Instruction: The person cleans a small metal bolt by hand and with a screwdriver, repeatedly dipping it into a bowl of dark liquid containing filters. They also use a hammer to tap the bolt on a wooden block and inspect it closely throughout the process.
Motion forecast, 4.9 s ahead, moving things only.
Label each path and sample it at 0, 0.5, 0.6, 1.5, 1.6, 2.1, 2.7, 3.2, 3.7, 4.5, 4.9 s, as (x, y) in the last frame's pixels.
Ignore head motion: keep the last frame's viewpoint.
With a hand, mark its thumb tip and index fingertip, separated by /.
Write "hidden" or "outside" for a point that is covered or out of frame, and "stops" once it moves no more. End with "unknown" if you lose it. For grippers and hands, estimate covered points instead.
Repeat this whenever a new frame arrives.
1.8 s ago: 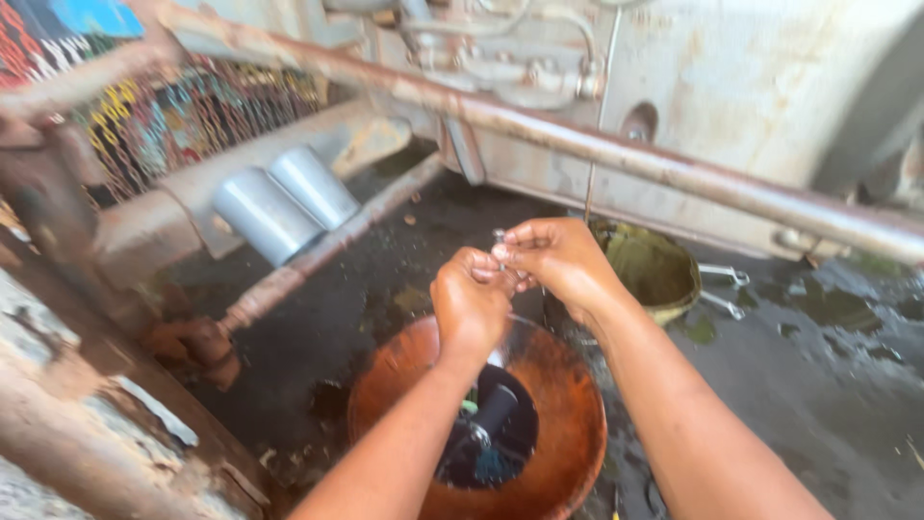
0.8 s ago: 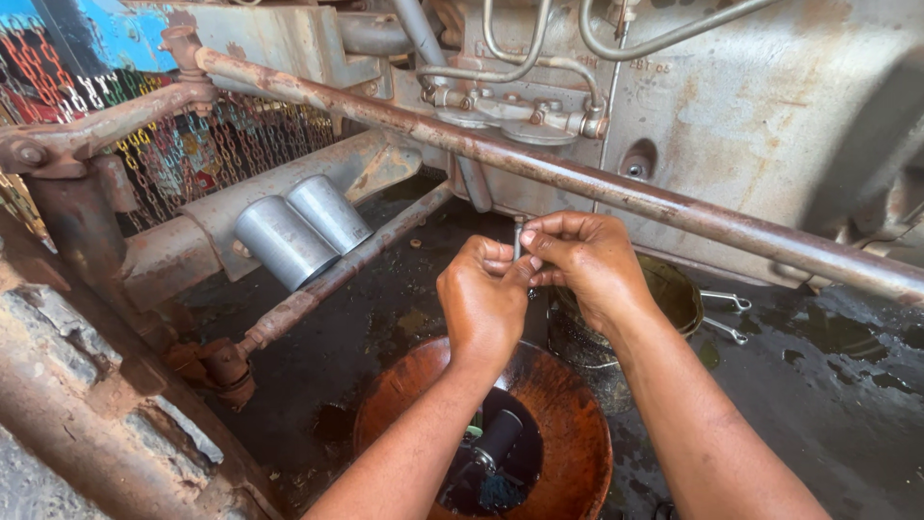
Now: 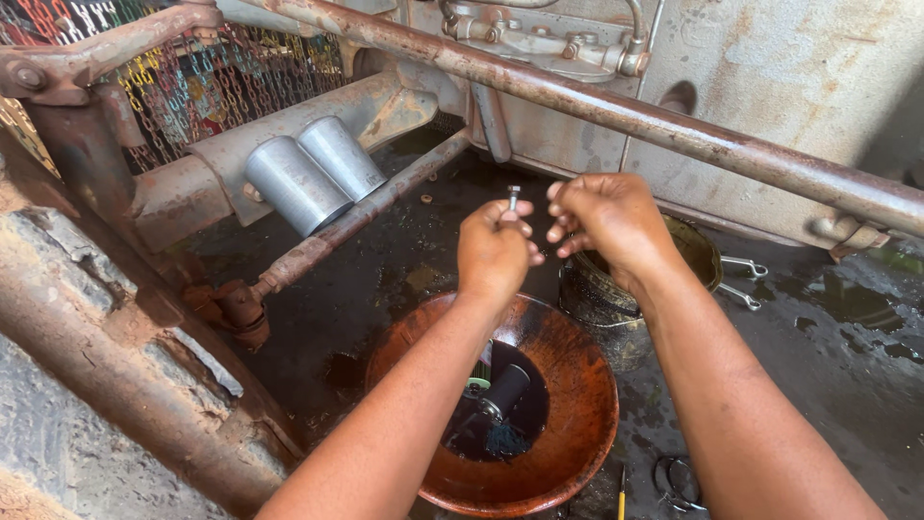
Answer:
small metal bolt: (513, 202) (535, 207) (540, 207) (527, 207) (532, 208) (516, 208) (516, 208) (517, 207) (510, 225) (490, 237) (508, 227)
left hand: (515, 213)/(528, 210) (545, 223)/(541, 211) (548, 228)/(542, 214) (539, 226)/(536, 210) (543, 226)/(543, 211) (536, 223)/(524, 214) (536, 224)/(518, 216) (534, 226)/(515, 218) (522, 241)/(511, 239) (503, 248)/(493, 248) (521, 242)/(511, 241)
right hand: (556, 192)/(553, 207) (547, 211)/(543, 207) (549, 205)/(546, 204) (546, 209)/(542, 204) (545, 205)/(541, 204) (567, 197)/(566, 216) (562, 198)/(557, 218) (551, 210)/(547, 211) (542, 264)/(541, 276) (546, 428)/(535, 410) (525, 337)/(534, 345)

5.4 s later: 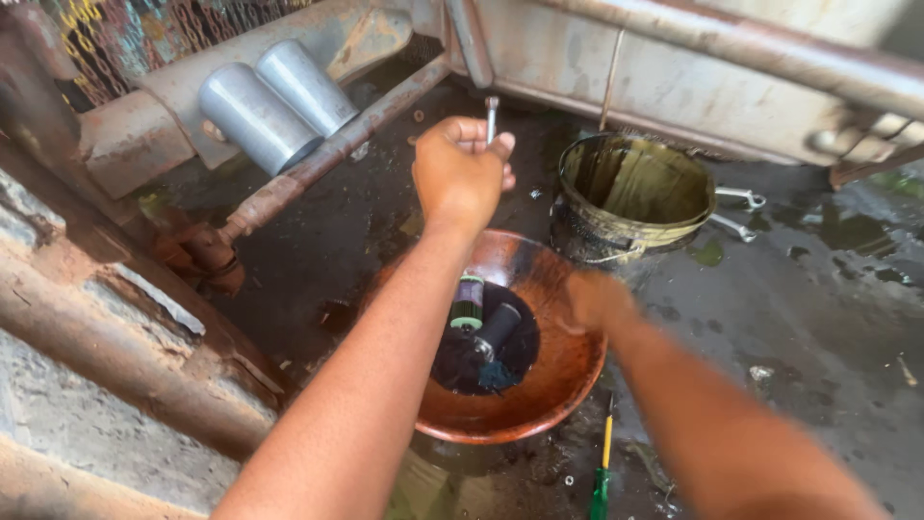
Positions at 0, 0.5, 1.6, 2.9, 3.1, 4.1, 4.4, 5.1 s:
small metal bolt: (491, 120) (504, 123) (516, 118) (489, 128) (497, 130) (504, 134) (511, 136) (516, 136)
left hand: (507, 139)/(497, 138) (501, 138)/(510, 128) (519, 129)/(522, 128) (496, 141)/(492, 137) (506, 141)/(502, 135) (508, 146)/(504, 141) stops
right hand: (567, 266)/(576, 274) (538, 128)/(529, 127) (536, 111)/(533, 117) (523, 147)/(518, 129) (513, 138)/(507, 133) (523, 136)/(517, 137) (519, 139)/(519, 137) (534, 131)/(535, 139)

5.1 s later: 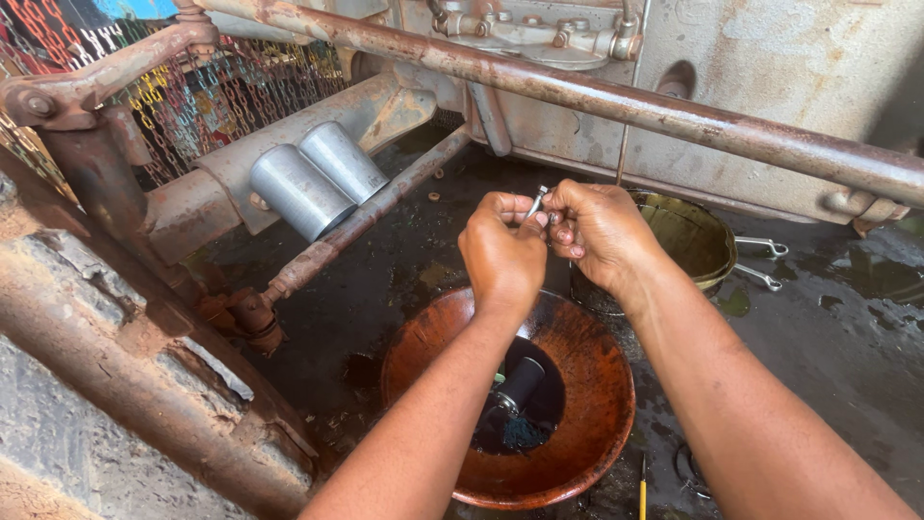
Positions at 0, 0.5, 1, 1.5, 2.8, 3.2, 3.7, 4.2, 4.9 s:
small metal bolt: (536, 204) (515, 196) (528, 197) (535, 201) (522, 209) (536, 198) (542, 203) (527, 203) (545, 208)
left hand: (537, 216)/(529, 208) (516, 204)/(533, 199) (526, 212)/(517, 186) (543, 214)/(539, 204) (525, 225)/(516, 212) (533, 213)/(532, 199) (539, 222)/(518, 190) (533, 222)/(526, 205) (546, 226)/(545, 209)
right hand: (553, 199)/(553, 206) (565, 195)/(567, 199) (540, 202)/(532, 200) (547, 196)/(547, 200) (530, 204)/(530, 203) (543, 194)/(543, 194) (558, 199)/(558, 202) (548, 205)/(542, 201) (561, 202)/(561, 201)

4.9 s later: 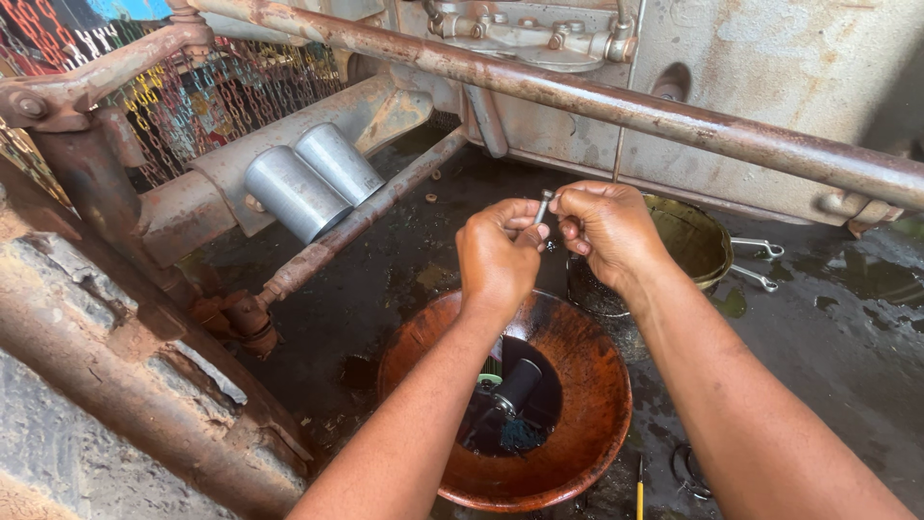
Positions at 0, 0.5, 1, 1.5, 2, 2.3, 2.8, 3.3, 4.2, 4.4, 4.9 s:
small metal bolt: (541, 209) (534, 207) (510, 202) (495, 199) (525, 201) (523, 202) (533, 203) (543, 208) (535, 265) (547, 316) (564, 400)
left hand: (542, 228)/(541, 211) (530, 230)/(547, 200) (510, 205)/(531, 203) (491, 207)/(481, 191) (518, 213)/(481, 180) (517, 216)/(471, 182) (529, 218)/(479, 175) (541, 223)/(497, 164) (530, 272)/(528, 268) (498, 339)/(483, 325) (468, 405)/(464, 394)
right hand: (558, 203)/(557, 203) (573, 199)/(572, 203) (579, 196)/(582, 197) (588, 200)/(601, 218) (541, 211)/(536, 211) (532, 212)/(527, 204) (543, 204)/(540, 201) (557, 208)/(565, 208) (542, 250)/(551, 261) (562, 297)/(565, 313) (563, 397)/(562, 398)

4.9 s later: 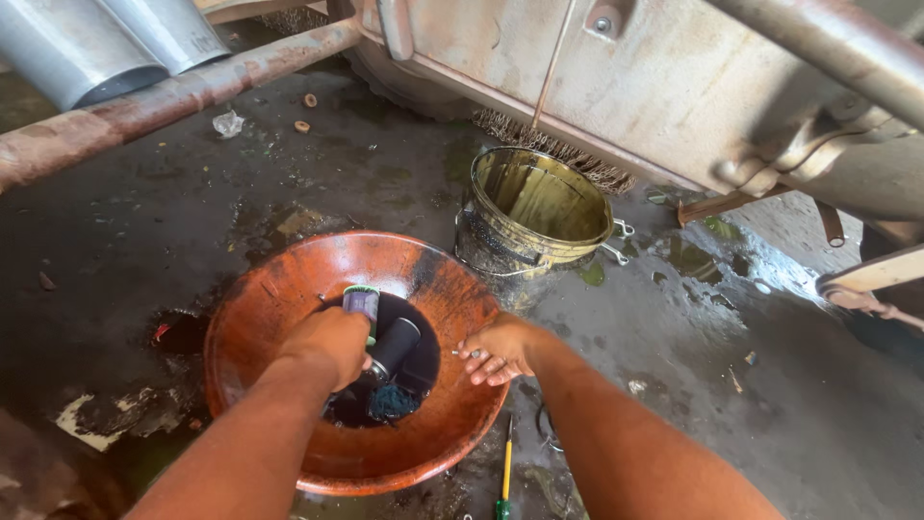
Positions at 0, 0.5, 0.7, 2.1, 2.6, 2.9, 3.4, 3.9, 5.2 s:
small metal bolt: (465, 352) (462, 373) hidden hidden outside hidden hidden hidden hidden
orange bowl with filters: (358, 361) (358, 361) (358, 361) (358, 361) (358, 361) (358, 361) (358, 361) (360, 342) hidden
left hand: (359, 359)/(354, 346) (339, 354)/(345, 347) (340, 354)/(341, 339) unknown
right hand: (465, 350)/(462, 351) (478, 361)/(466, 357) (474, 368)/(474, 363) outside outside unknown

